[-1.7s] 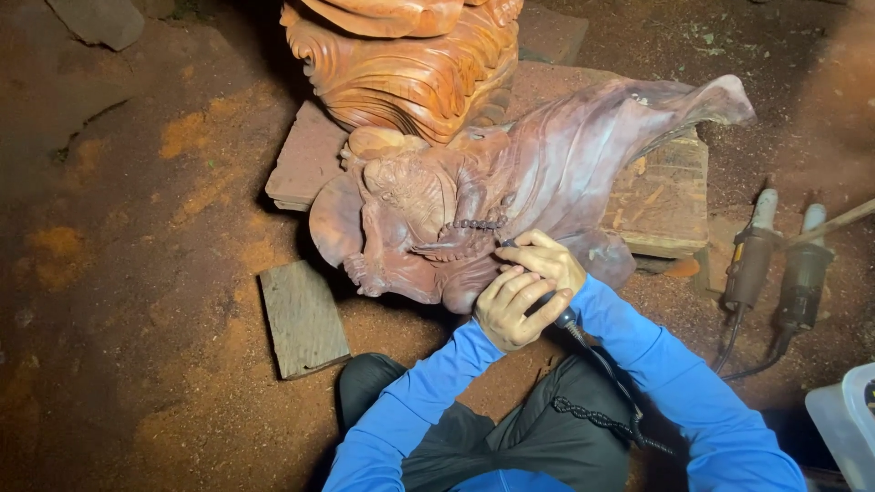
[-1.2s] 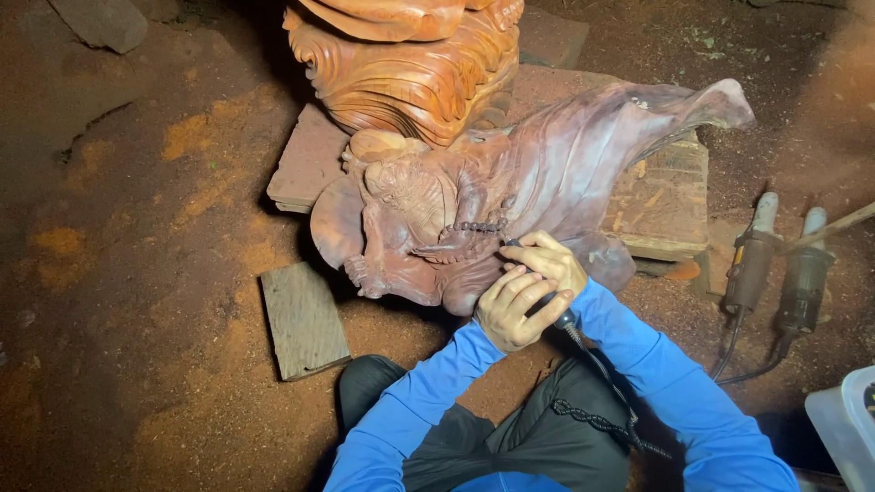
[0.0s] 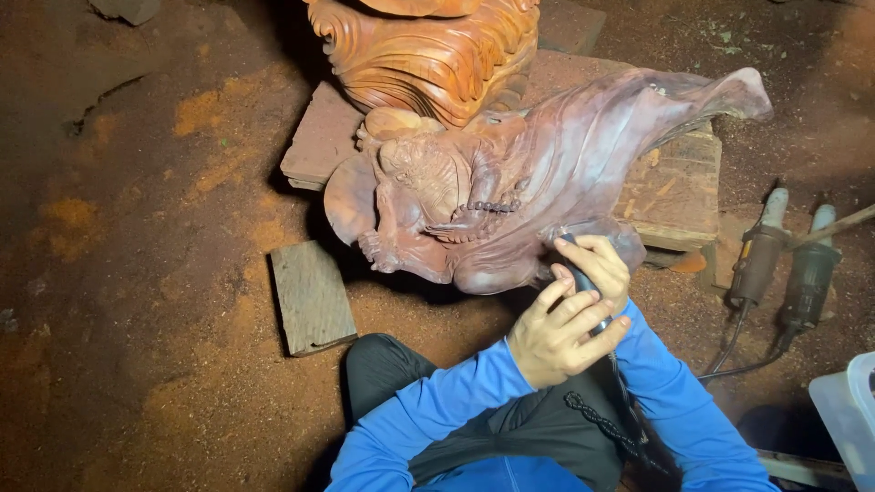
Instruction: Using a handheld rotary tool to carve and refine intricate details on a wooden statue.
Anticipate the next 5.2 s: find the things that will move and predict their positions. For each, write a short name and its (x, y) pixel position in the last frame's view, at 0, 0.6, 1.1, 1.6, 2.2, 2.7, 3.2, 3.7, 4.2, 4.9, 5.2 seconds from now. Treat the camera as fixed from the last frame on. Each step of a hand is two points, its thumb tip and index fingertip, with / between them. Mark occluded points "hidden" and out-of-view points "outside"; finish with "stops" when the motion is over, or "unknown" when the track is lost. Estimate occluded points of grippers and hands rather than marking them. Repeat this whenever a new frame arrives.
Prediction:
black handheld rotary tool: (584, 284) (665, 285) (680, 265) (684, 274) (658, 293) (670, 275) (675, 292) (687, 289) (679, 286) (661, 286) (647, 295)
reddish carved wooden statue of a robed figure: (521, 175) (521, 175) (521, 175) (534, 185) (522, 202) (521, 176) (537, 192) (538, 183) (530, 191) (533, 200) (530, 207)
gray rectangular wooden block: (312, 297) (312, 297) (312, 297) (312, 297) (312, 297) (325, 302) (326, 308) (387, 303) (555, 333) (557, 330) (553, 323)
left hand: (609, 336)/(629, 326) (551, 464)/(555, 471) (391, 320)/(342, 288) (391, 265)/(370, 238) (357, 272)/(334, 244) (359, 309)/(287, 308) (336, 272)/(280, 259) (429, 327)/(411, 287) (533, 369)/(505, 304) (529, 335)/(508, 320) (479, 323)/(456, 291)
right hand: (553, 264)/(555, 241) (645, 252)/(650, 232) (665, 237)/(670, 218) (681, 246)/(680, 229) (654, 270)/(649, 252) (668, 255)/(664, 237) (670, 269)/(667, 253) (686, 261)/(681, 244) (678, 259)/(672, 243) (657, 262)/(650, 248) (644, 272)/(639, 258)

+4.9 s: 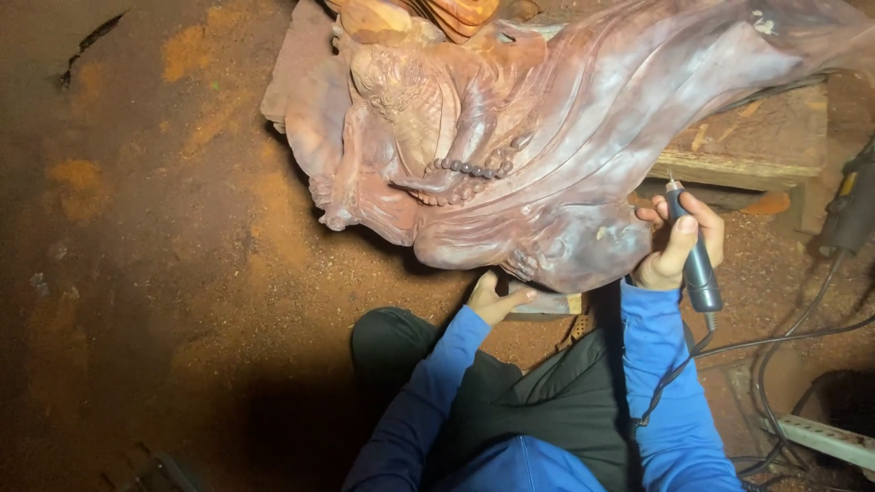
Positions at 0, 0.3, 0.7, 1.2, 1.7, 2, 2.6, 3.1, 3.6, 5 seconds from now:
black handheld rotary tool: (693, 253) (675, 262) (665, 280) (695, 312) (592, 269) (562, 216) (539, 226) (540, 228) (544, 231) (557, 235)
left hand: (530, 295)/(513, 276) (466, 282)/(451, 243) (450, 228)/(412, 209) (455, 288)/(454, 277) (554, 215)/(570, 207) (523, 178)/(535, 167) (506, 172)/(524, 163) (510, 171)/(527, 161) (515, 173)/(530, 164) (521, 189)/(535, 183)
right hand: (690, 220)/(688, 199) (675, 231)/(674, 211) (663, 253)/(665, 233) (688, 284)/(708, 254) (545, 243)/(547, 215) (521, 194)/(515, 172) (503, 203)/(503, 178) (506, 207)/(508, 181) stops

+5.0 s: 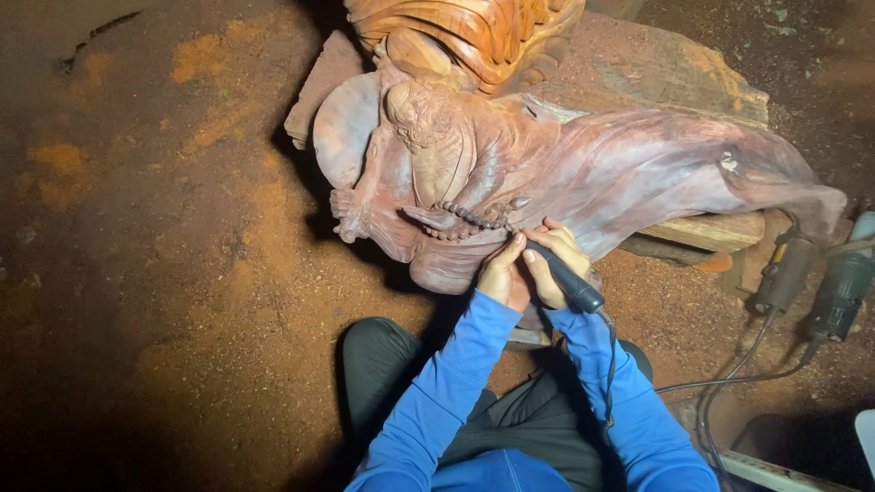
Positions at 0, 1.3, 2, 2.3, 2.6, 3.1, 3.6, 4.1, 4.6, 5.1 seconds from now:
black handheld rotary tool: (561, 276) (563, 249) (564, 253) (564, 251) (565, 247) (564, 247) (553, 247) (549, 252) (557, 260) (555, 269)
left hand: (522, 231)/(532, 227) (517, 224)/(519, 225) (514, 228)/(518, 229) (514, 227)/(517, 226) (514, 226)/(515, 227) (514, 223)/(516, 224) (506, 221)/(510, 225) (503, 224)/(512, 225) (514, 230)/(524, 229) (515, 237)/(528, 231)
right hand: (524, 249)/(525, 231) (516, 228)/(516, 219) (515, 232)/(517, 221) (514, 230)/(516, 220) (513, 227)/(515, 217) (511, 228)/(513, 219) (501, 227)/(503, 220) (495, 227)/(496, 222) (501, 228)/(504, 223) (520, 262)/(525, 233)

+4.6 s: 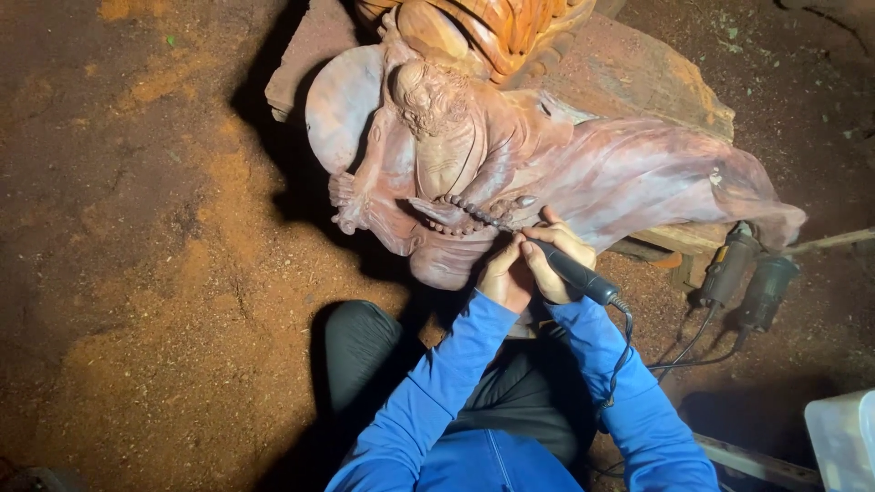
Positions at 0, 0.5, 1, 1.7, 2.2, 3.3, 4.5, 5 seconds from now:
black handheld rotary tool: (570, 271) (567, 279) (549, 269) (537, 261) (537, 254) (535, 261) stops
left hand: (518, 232)/(528, 232) (523, 241)/(534, 234) (492, 242)/(507, 235) (482, 236)/(489, 235) (479, 234)/(490, 238) stops
right hand: (523, 237)/(524, 231) (541, 274)/(540, 241) (511, 259)/(503, 244) (496, 247)/(488, 239) (493, 241)/(486, 236) (492, 249)/(485, 239) (485, 245)/(479, 237) (485, 245)/(480, 238)

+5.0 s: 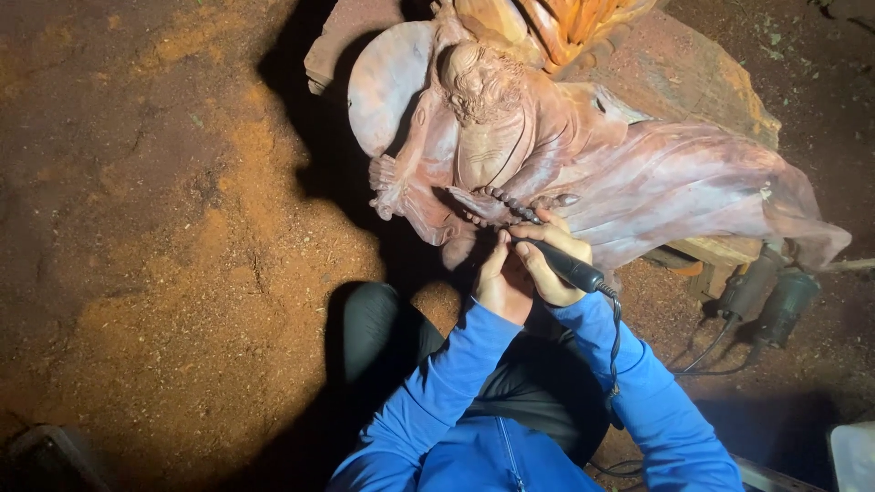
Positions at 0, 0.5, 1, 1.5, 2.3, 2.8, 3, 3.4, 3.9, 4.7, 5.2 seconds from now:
black handheld rotary tool: (558, 262) (558, 271) (554, 276) (536, 286) (572, 292) (569, 255) (574, 242) (581, 223) (580, 223) (584, 243) (581, 251)
left hand: (499, 226)/(512, 235) (499, 226)/(516, 231) (498, 229)/(520, 228) (490, 229)/(512, 225) (516, 237)/(524, 239) (509, 232)/(517, 236) (512, 225)/(523, 230) (518, 222)/(530, 221) stops
right hand: (513, 242)/(508, 234) (519, 248)/(512, 239) (519, 256)/(510, 244) (503, 267)/(497, 246) (525, 270)/(523, 252) (520, 238)/(519, 233) (519, 231)/(517, 225) (518, 216)/(516, 214) (521, 215)/(517, 212) (534, 225)/(533, 217) (534, 230)/(532, 222)

